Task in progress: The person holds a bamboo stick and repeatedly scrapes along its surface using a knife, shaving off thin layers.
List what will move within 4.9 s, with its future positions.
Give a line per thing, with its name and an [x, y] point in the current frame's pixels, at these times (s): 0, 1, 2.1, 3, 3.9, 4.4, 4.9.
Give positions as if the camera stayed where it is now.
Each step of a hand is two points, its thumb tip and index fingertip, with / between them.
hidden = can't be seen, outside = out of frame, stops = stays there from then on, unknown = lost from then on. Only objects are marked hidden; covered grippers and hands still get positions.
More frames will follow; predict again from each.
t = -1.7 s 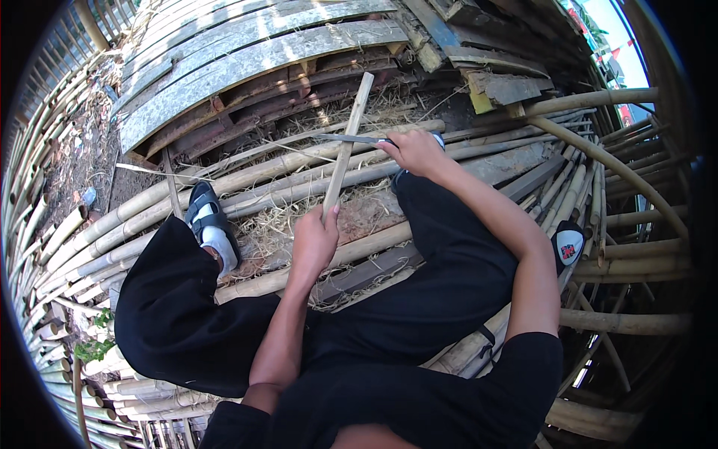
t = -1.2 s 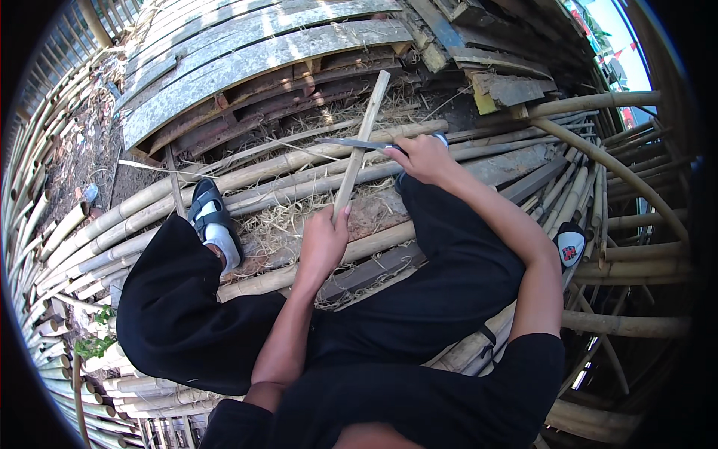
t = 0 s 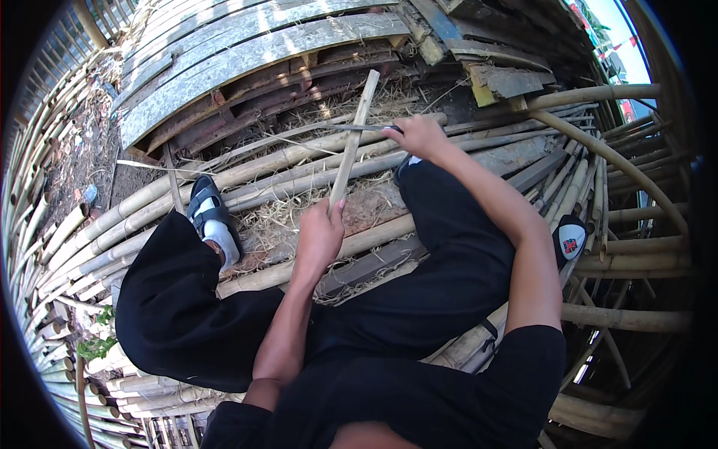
flat bamboo stick: [348, 155] [351, 150] [357, 155] [361, 162] [364, 157] [350, 158] [352, 156]
knife with black handle: [375, 128] [372, 128] [369, 141] [392, 117] [448, 84] [426, 112] [417, 104]
left hand: [339, 196]/[332, 213] [341, 199]/[333, 214] [345, 203]/[334, 218] [352, 211]/[342, 225] [353, 218]/[344, 231] [345, 204]/[337, 222] [349, 202]/[340, 223]
right hand: [376, 139]/[394, 135] [380, 127]/[392, 131] [382, 142]/[391, 141] [413, 124]/[419, 120] [461, 95]/[464, 95] [424, 124]/[435, 125] [417, 108]/[429, 124]

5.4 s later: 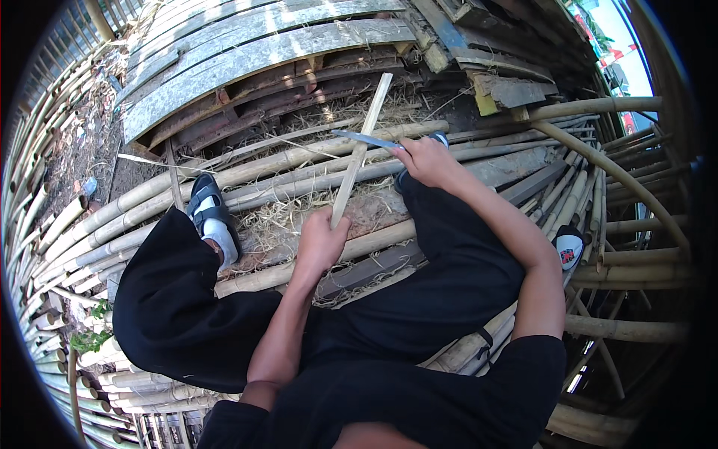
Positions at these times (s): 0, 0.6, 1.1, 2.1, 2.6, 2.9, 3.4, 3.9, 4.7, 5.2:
flat bamboo stick: [358, 158] [359, 158] [360, 161] [373, 160] [353, 155] [361, 160] [361, 161] [368, 158] [377, 164] [381, 165]
knife with black handle: [384, 144] [396, 125] [392, 125] [433, 94] [396, 107] [401, 106] [429, 83] [436, 93] [425, 85] [426, 84]
left hand: [345, 213]/[340, 222] [346, 218]/[339, 222] [345, 219]/[340, 221] [353, 216]/[347, 221] [337, 222]/[332, 224] [343, 222]/[335, 226] [340, 225]/[333, 229] [357, 213]/[344, 229] [365, 217]/[354, 228] [367, 214]/[358, 228]
right hand: [396, 147]/[409, 154] [406, 126]/[420, 136] [401, 127]/[418, 135] [433, 94]/[456, 101] [400, 107]/[418, 118] [404, 117]/[419, 118] [426, 94]/[438, 101] [439, 99]/[443, 108] [429, 85]/[433, 97] [430, 86]/[436, 99]

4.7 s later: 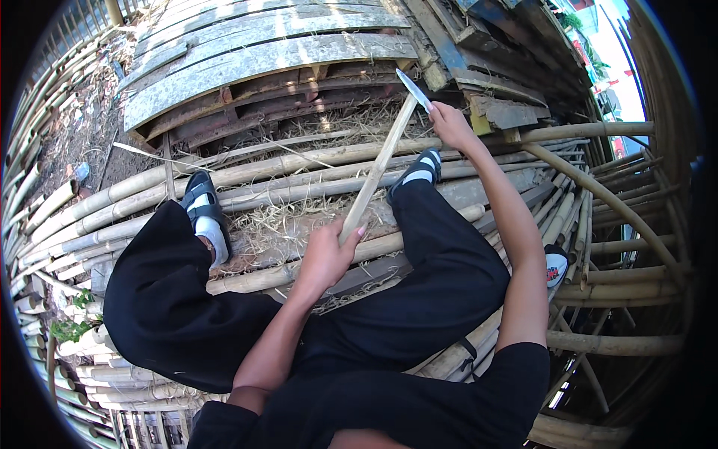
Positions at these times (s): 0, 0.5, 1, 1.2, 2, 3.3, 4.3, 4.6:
flat bamboo stick: [376, 174] [380, 176] [375, 178] [366, 173] [365, 175] [361, 174] [349, 175] [351, 172]
knife with black handle: [425, 102] [427, 101] [422, 102] [398, 125] [414, 103] [407, 113] [373, 156] [373, 143]
left hand: [361, 225]/[348, 235] [363, 222]/[352, 235] [361, 222]/[349, 237] [354, 217]/[343, 233] [353, 218]/[340, 233] [347, 217]/[335, 229] stops
right hand: [430, 102]/[432, 114] [431, 103]/[434, 116] [423, 106]/[428, 119] [405, 125]/[412, 135] [414, 110]/[422, 123] [405, 117]/[413, 132] [379, 156]/[388, 165] [376, 148]/[385, 157]

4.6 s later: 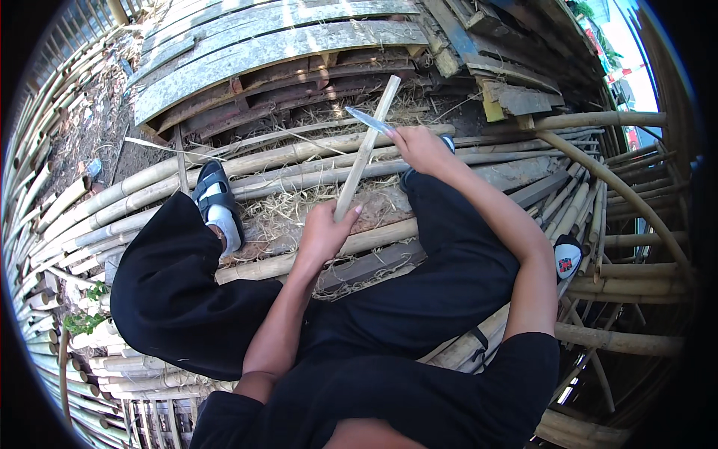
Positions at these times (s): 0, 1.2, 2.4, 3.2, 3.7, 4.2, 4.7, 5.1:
flat bamboo stick: [362, 158] [360, 157] [353, 167] [360, 177] [359, 174] [346, 177] [359, 180] [353, 177]
knife with black handle: [385, 129] [376, 141] [446, 93] [390, 152] [386, 143] [381, 141] [405, 129] [390, 130]
left hand: [359, 204]/[345, 216] [360, 205]/[347, 216] [332, 221]/[331, 245] [347, 229]/[337, 238] [347, 226]/[340, 244] [338, 224]/[330, 244] [350, 218]/[340, 234] [332, 221]/[336, 243]
right hand: [388, 134]/[397, 144] [379, 143]/[387, 154] [432, 100]/[427, 103] [400, 155]/[408, 156] [396, 140]/[407, 144] [390, 143]/[402, 144] [409, 128]/[423, 127] [391, 137]/[404, 146]

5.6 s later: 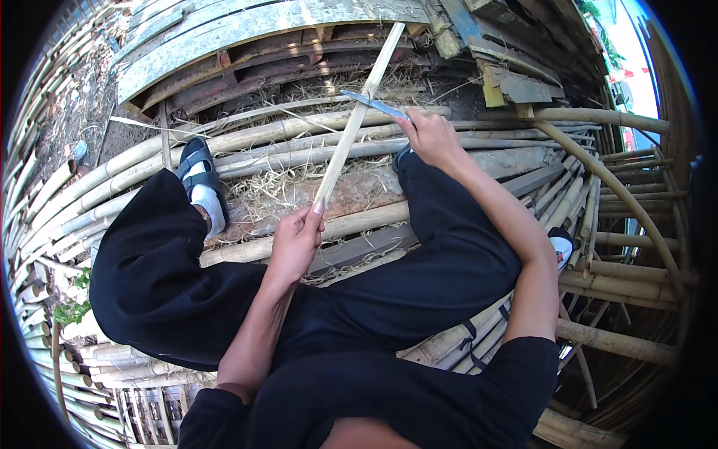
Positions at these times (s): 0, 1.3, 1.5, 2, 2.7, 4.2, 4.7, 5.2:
flat bamboo stick: [342, 150] [348, 152] [336, 143] [327, 153] [356, 194] [358, 33] [264, 108] [310, 166]
knife with black handle: [392, 112] [427, 75] [406, 87] [417, 82] [342, 146] [388, 86] [426, 72] [380, 105]
left hand: [320, 202]/[321, 230] [314, 215]/[313, 241] [309, 211]/[308, 238] [302, 221]/[302, 247] [308, 243]/[294, 258] [370, 28]/[365, 43] [251, 150]/[236, 154] [282, 250]/[279, 236]
right hand: [400, 116]/[413, 121] [404, 105]/[417, 106] [410, 102]/[421, 109] [417, 85]/[429, 93] [353, 161]/[357, 139] [372, 82]/[356, 98] [431, 77]/[410, 97] [396, 108]/[402, 134]

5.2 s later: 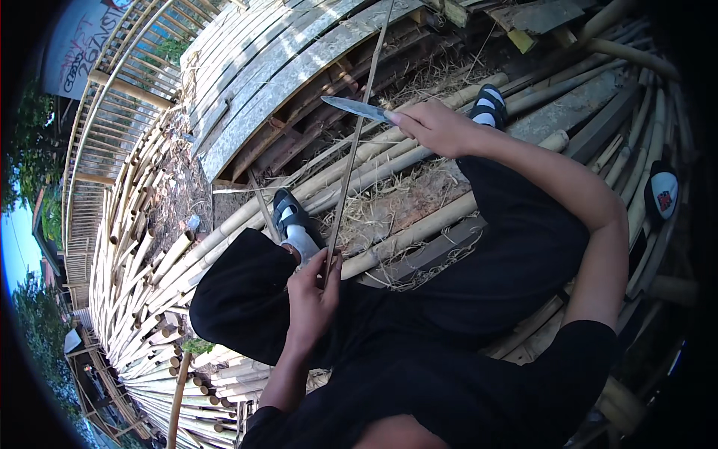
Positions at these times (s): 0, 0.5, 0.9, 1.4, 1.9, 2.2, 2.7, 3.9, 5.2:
flat bamboo stick: [344, 189] [360, 184] [367, 182] [364, 181] [363, 183] [361, 187] [356, 190] [391, 193] [388, 190]
knife with black handle: [381, 114] [380, 135] [395, 110] [393, 114] [394, 112] [387, 126] [375, 154] [425, 107] [413, 105]
left hand: [336, 260]/[334, 250] [357, 248]/[357, 242] [361, 248]/[360, 236] [359, 247]/[359, 237] [363, 245]/[365, 242] [362, 243]/[364, 240] [359, 244]/[361, 238] [383, 252]/[382, 261] [381, 250]/[378, 260]
right hand: [393, 110]/[418, 128] [390, 134]/[409, 142] [400, 111]/[415, 122] [399, 118]/[414, 128] [398, 115]/[412, 125] [394, 132]/[409, 139] [383, 154]/[400, 156] [425, 108]/[445, 119] [413, 102]/[440, 114]

